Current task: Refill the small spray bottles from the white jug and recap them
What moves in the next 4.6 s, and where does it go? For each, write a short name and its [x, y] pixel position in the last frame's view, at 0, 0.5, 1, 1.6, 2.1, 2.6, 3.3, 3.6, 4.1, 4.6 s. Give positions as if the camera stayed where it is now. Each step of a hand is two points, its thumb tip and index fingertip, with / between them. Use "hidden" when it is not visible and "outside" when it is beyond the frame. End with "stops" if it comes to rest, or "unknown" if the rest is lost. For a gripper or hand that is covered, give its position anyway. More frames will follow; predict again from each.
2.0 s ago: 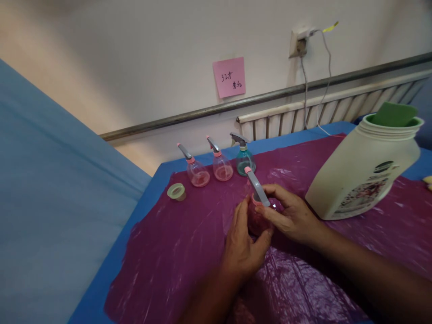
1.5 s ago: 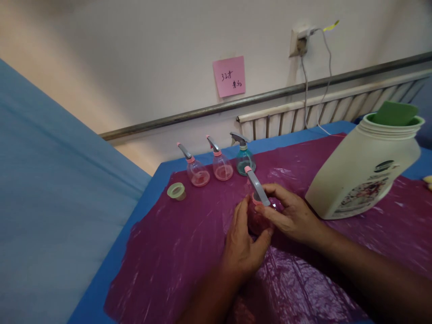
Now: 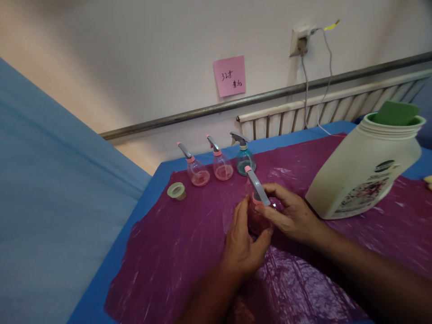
pink translucent spray bottle: [261, 217] [261, 217] [261, 216] [261, 217] [261, 217] [261, 217] [261, 219] [262, 221] [263, 220] [264, 175]
grey and pink trigger spray head: [257, 186] [257, 186] [257, 186] [257, 187] [258, 187] [258, 186] [260, 188] [261, 187] [262, 186] [264, 137]
right hand: [260, 207]/[255, 197] [260, 207]/[255, 197] [260, 206]/[255, 197] [260, 207]/[255, 197] [261, 206]/[255, 197] [260, 206]/[255, 199] [261, 207]/[256, 198] [262, 207]/[257, 198] [260, 207]/[259, 192] [261, 153]/[264, 147]

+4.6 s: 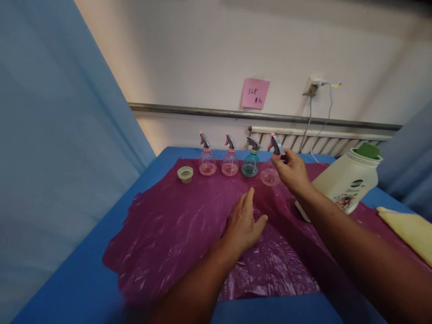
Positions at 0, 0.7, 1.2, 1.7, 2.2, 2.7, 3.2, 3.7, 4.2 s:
left hand: [264, 218]/[254, 189] [264, 218]/[256, 191] [246, 193]/[247, 205] [248, 194]/[249, 203] [245, 207]/[240, 180] [244, 205]/[235, 179] [247, 209]/[246, 198] [251, 209]/[255, 204] [254, 212]/[259, 207]
right hand: [272, 157]/[273, 154] [270, 154]/[271, 153] [272, 159]/[279, 148] [270, 188]/[275, 169] [264, 202]/[277, 175] [267, 198]/[278, 173] [261, 201]/[258, 188] [266, 185]/[265, 180] [271, 145]/[277, 143]

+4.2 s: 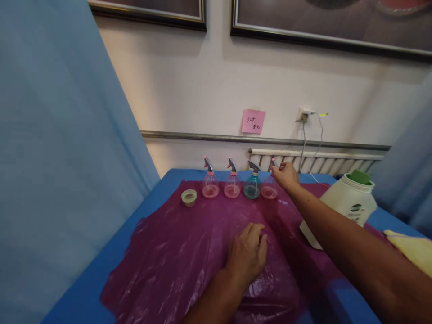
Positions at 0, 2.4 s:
pink translucent spray bottle: [269, 188] [258, 221]
grey and pink trigger spray head: [273, 166] [256, 194]
left hand: [262, 237]/[266, 231] [273, 225]/[255, 205]
right hand: [273, 166]/[279, 164] outside/[426, 254]

